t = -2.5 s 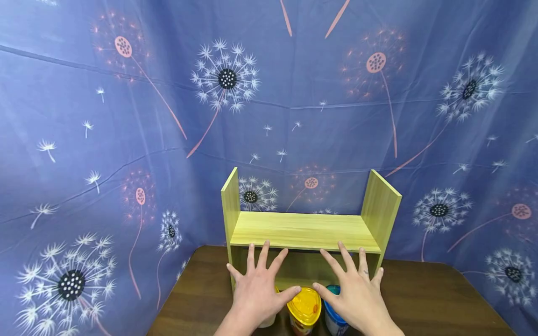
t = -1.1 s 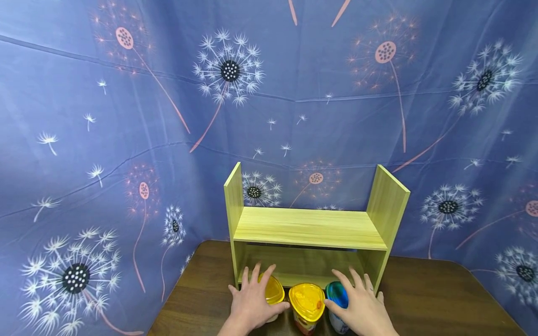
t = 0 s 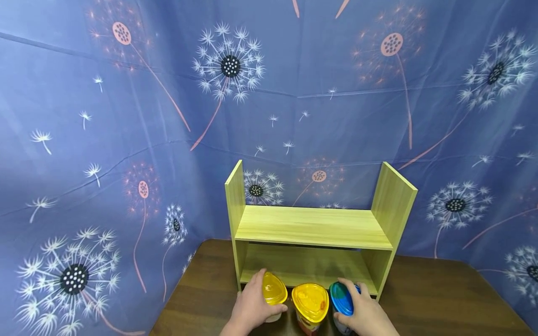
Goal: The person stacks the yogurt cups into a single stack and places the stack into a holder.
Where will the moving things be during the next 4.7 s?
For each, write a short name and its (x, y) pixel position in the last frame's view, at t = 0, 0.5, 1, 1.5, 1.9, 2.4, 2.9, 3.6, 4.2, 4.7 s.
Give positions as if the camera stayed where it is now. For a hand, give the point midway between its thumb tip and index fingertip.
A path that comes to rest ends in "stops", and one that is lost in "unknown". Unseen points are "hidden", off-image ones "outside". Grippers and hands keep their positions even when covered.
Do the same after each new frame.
white yogurt cup with yellow lid: (274, 294) (274, 288) (273, 288) (270, 288) (268, 290) (267, 291) (270, 292) (269, 291) (267, 292) (260, 292)
blackberry yogurt cup with blue lid: (342, 303) (343, 303) (343, 304) (342, 303) (343, 297) (343, 291) (338, 281) (318, 272) (299, 271) (280, 271)
right hand: (341, 301) (342, 301) (344, 300) (345, 300) (348, 293) (346, 284) (340, 275) (321, 265) (300, 265) (282, 262)

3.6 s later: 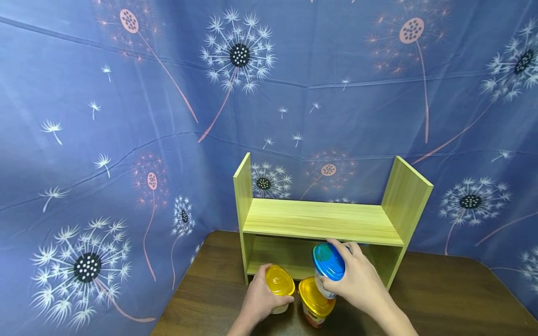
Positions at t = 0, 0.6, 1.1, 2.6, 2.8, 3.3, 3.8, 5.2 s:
white yogurt cup with yellow lid: (280, 287) (280, 287) (274, 285) (280, 305) (279, 307) (280, 307) (281, 305) (283, 297)
blackberry yogurt cup with blue lid: (328, 268) (308, 266) (290, 265) (273, 262) (272, 262) (274, 263) stops
right hand: (330, 260) (308, 259) (290, 257) (272, 254) (272, 252) (275, 252) (275, 253) (302, 261)

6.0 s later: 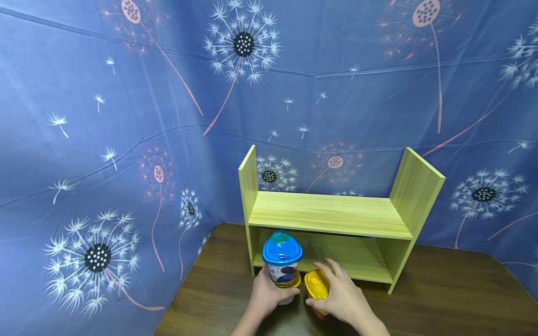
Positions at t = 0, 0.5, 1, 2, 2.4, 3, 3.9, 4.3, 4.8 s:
peach yogurt cup with yellow lid: (318, 292) (319, 292) (322, 292) (332, 279) (332, 270) (330, 255) (315, 237) (307, 230) (291, 230)
right hand: (316, 284) (319, 288) (322, 287) (332, 271) (332, 259) (333, 244) (318, 224) (311, 219) (295, 215)

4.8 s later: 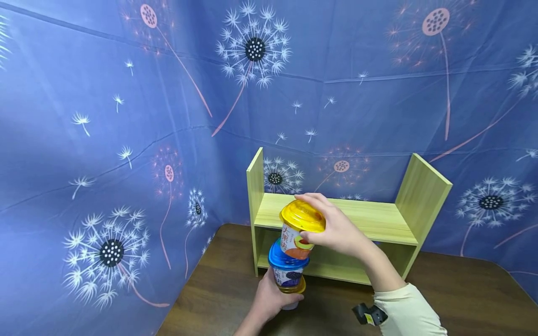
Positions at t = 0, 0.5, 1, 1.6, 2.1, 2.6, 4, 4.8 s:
peach yogurt cup with yellow lid: (300, 229) (294, 227) (291, 230) stops
right hand: (302, 217) (296, 216) (291, 219) (289, 220) (313, 202) (331, 218) (416, 230) (441, 230)

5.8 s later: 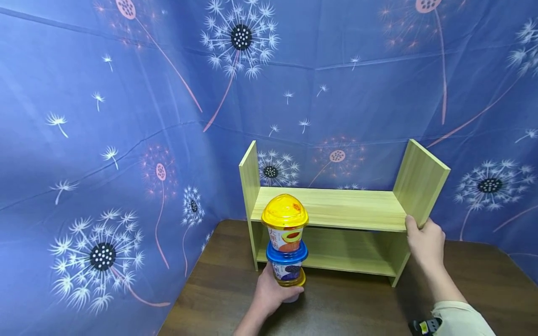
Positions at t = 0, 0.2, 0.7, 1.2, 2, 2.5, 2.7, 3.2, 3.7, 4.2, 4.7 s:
white yogurt cup with yellow lid: (292, 287) (292, 286) (292, 287) (293, 288) (300, 288) (306, 283) (310, 279) (318, 272) (323, 258) (332, 252) (337, 240)
blackberry yogurt cup with blue lid: (287, 262) (288, 262) (288, 262) (289, 263) (300, 261) (307, 255) (312, 251) (322, 243) (326, 227) (334, 213) (341, 198)
peach yogurt cup with yellow lid: (285, 222) (286, 223) (286, 222) (287, 223) (302, 218) (312, 209) (318, 206) (330, 196) (336, 178) (341, 158) (347, 139)
left hand: (298, 275) (298, 276) (298, 277) (300, 280) (309, 277) (317, 272) (321, 267) (331, 260) (336, 247) (345, 236) (351, 224)

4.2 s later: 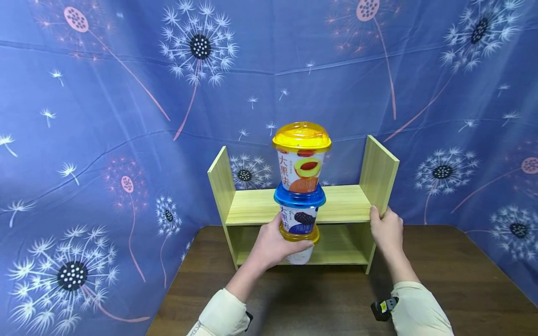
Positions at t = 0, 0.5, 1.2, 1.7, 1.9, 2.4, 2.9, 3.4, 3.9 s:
white yogurt cup with yellow lid: (300, 246) (304, 235) (302, 219) (303, 216) (304, 213) (301, 207) (300, 200) stops
blackberry yogurt cup with blue lid: (299, 210) (303, 195) (301, 178) (299, 174) (300, 173) (298, 166) (297, 161) stops
peach yogurt cup with yellow lid: (301, 158) (304, 140) (300, 120) (296, 119) (297, 118) (296, 115) (295, 111) stops
left hand: (311, 231) (315, 218) (314, 200) (313, 196) (313, 195) (307, 186) (306, 182) (300, 179) (277, 193)

